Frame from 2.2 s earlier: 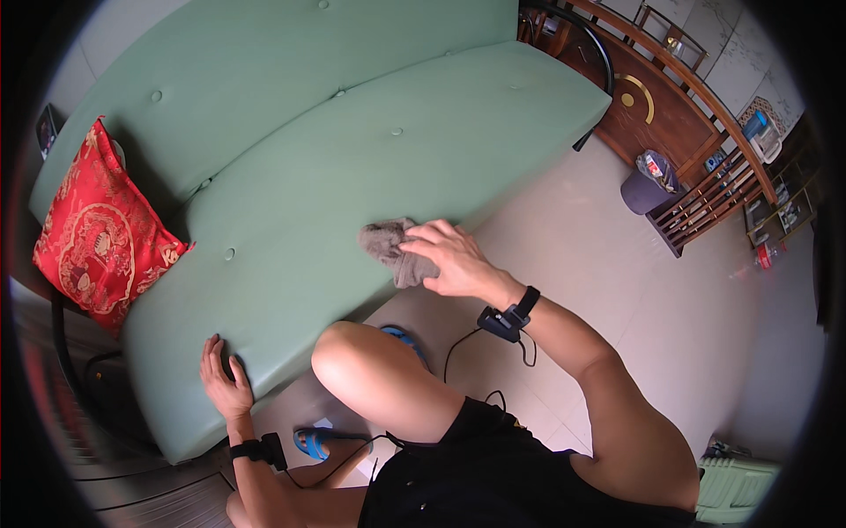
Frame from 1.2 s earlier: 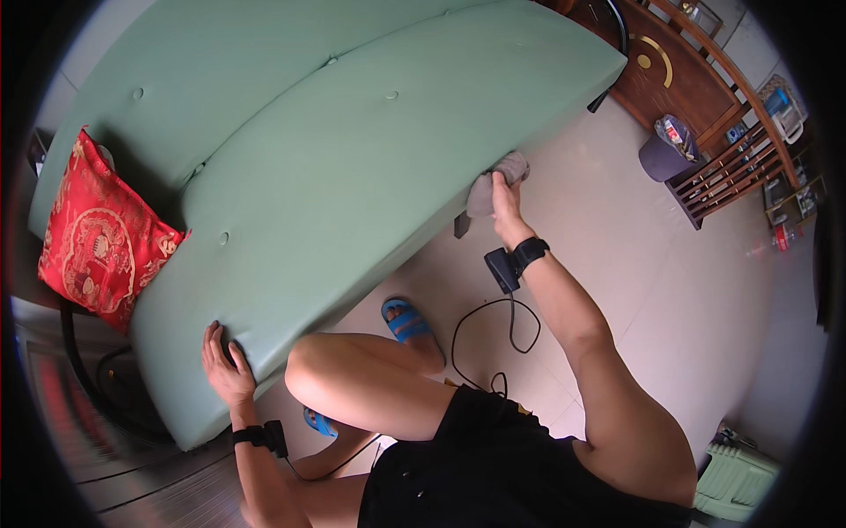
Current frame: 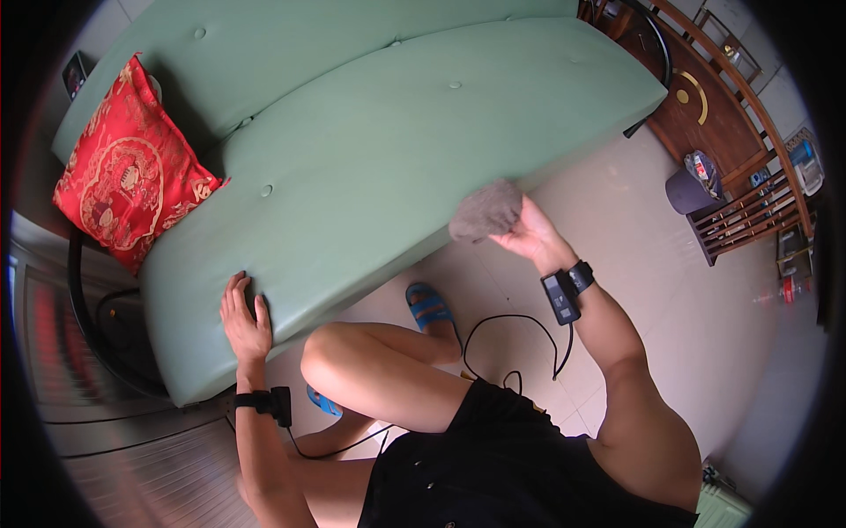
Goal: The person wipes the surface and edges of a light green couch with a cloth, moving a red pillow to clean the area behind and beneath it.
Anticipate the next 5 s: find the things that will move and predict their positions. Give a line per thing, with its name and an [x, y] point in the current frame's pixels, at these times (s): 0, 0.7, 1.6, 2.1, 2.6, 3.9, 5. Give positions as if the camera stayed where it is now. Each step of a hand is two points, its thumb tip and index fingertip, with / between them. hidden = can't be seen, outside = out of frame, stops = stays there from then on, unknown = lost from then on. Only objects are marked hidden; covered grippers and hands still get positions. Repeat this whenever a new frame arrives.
gray-brown cleaning cloth: [485, 213] [488, 208] [531, 202] [585, 165] [485, 256] [494, 221] [472, 244]
left hand: [255, 297]/[245, 278] [256, 296]/[246, 276] [246, 306]/[238, 286] [332, 242]/[332, 223] [342, 238]/[336, 221] stops
right hand: [505, 182]/[483, 189] [487, 203]/[504, 194] [540, 169]/[526, 175] [601, 143]/[592, 148] [494, 234]/[482, 240] [510, 201]/[508, 204] [473, 236]/[477, 225]

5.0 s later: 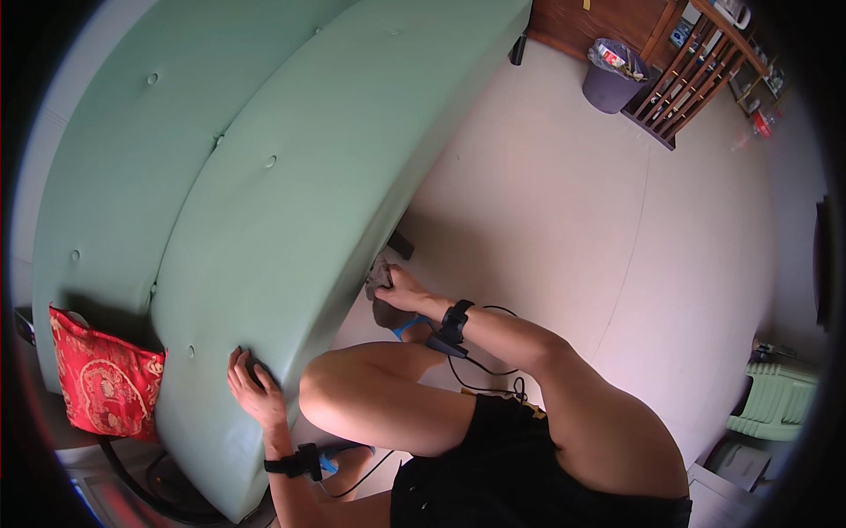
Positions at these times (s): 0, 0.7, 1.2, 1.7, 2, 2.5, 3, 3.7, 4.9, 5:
gray-brown cleaning cloth: [383, 290] [363, 197] [302, 220] [307, 215] [308, 214] [300, 196] [216, 361] [262, 147] [428, 77] [462, 74]
right hand: [378, 285]/[381, 267] [367, 165]/[347, 162] [321, 249]/[307, 181] [327, 227]/[312, 179] [329, 220]/[314, 181] [313, 175]/[286, 160] [243, 347]/[206, 356] [284, 141]/[263, 143] [435, 96]/[427, 84] [471, 97]/[464, 81]

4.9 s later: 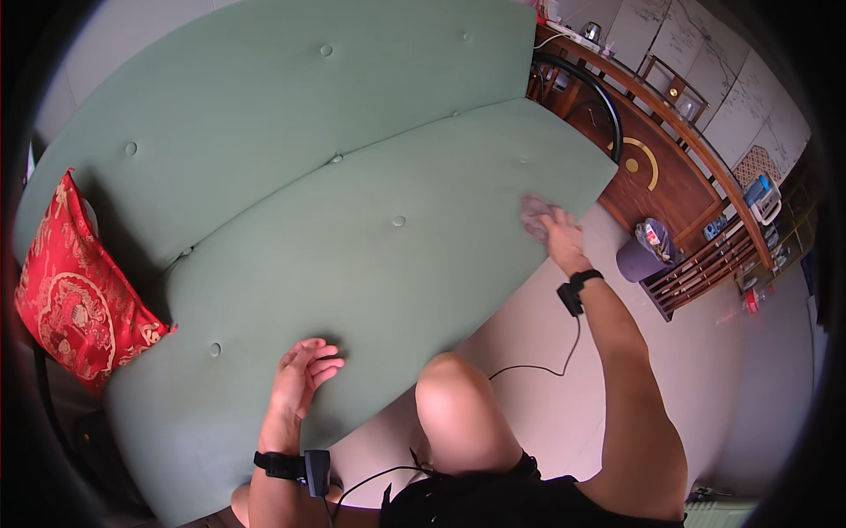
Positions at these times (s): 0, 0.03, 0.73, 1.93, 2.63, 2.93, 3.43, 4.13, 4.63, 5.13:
gray-brown cleaning cloth: [537, 216] [559, 224] [603, 259] [569, 273] [428, 269] [451, 264] [465, 272] [463, 268] [460, 269] [365, 295]
right hand: [535, 234]/[532, 221] [558, 246]/[557, 230] [613, 259]/[619, 248] [584, 240]/[583, 243] [439, 273]/[432, 230] [427, 285]/[407, 257] [443, 298]/[428, 284] [450, 244]/[441, 240] [467, 286]/[454, 238] [396, 289]/[356, 284]

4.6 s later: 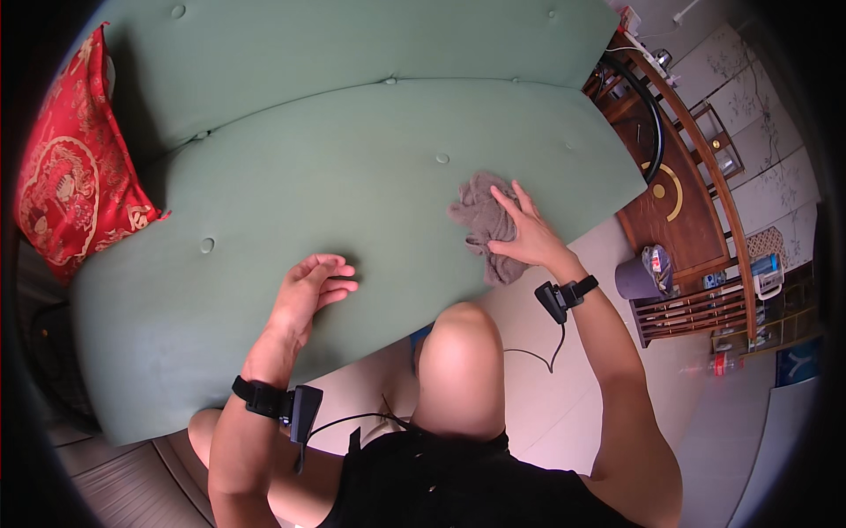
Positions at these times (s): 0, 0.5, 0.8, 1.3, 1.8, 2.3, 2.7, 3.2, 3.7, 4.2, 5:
gray-brown cleaning cloth: [489, 224] [390, 221] [471, 262] [600, 275] [406, 252] [556, 216] [614, 254] [382, 166] [450, 140] [597, 230] [364, 217]
left hand: [330, 259]/[342, 264] [328, 258]/[340, 261] [328, 261]/[341, 263] [324, 260]/[336, 263] [329, 258]/[340, 262] [317, 260]/[331, 263] [316, 261]/[329, 264] [321, 262]/[333, 265] [317, 266]/[330, 270] [317, 264]/[331, 268] [288, 253]/[305, 250]
right hand: [491, 244]/[492, 192] [424, 225]/[385, 208] [502, 272]/[466, 264] [611, 282]/[603, 261] [439, 257]/[394, 252] [561, 237]/[551, 209] [615, 258]/[614, 236] [396, 176]/[368, 168] [469, 151]/[450, 131] [601, 242]/[604, 225] [406, 212]/[356, 222]

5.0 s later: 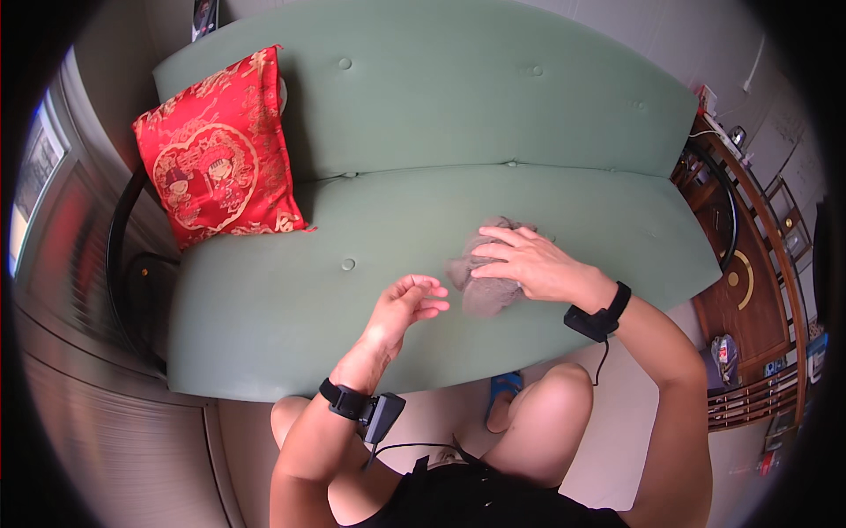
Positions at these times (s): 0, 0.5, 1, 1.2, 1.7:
gray-brown cleaning cloth: [486, 272] [382, 270] [392, 250] [370, 289] [360, 446]
left hand: [422, 286]/[435, 288] [263, 271]/[274, 267] [235, 305]/[248, 302] unknown
right hand: [518, 274]/[480, 274] [420, 258]/[375, 252] [400, 259]/[383, 228] [389, 298]/[362, 279] [384, 438]/[345, 435]

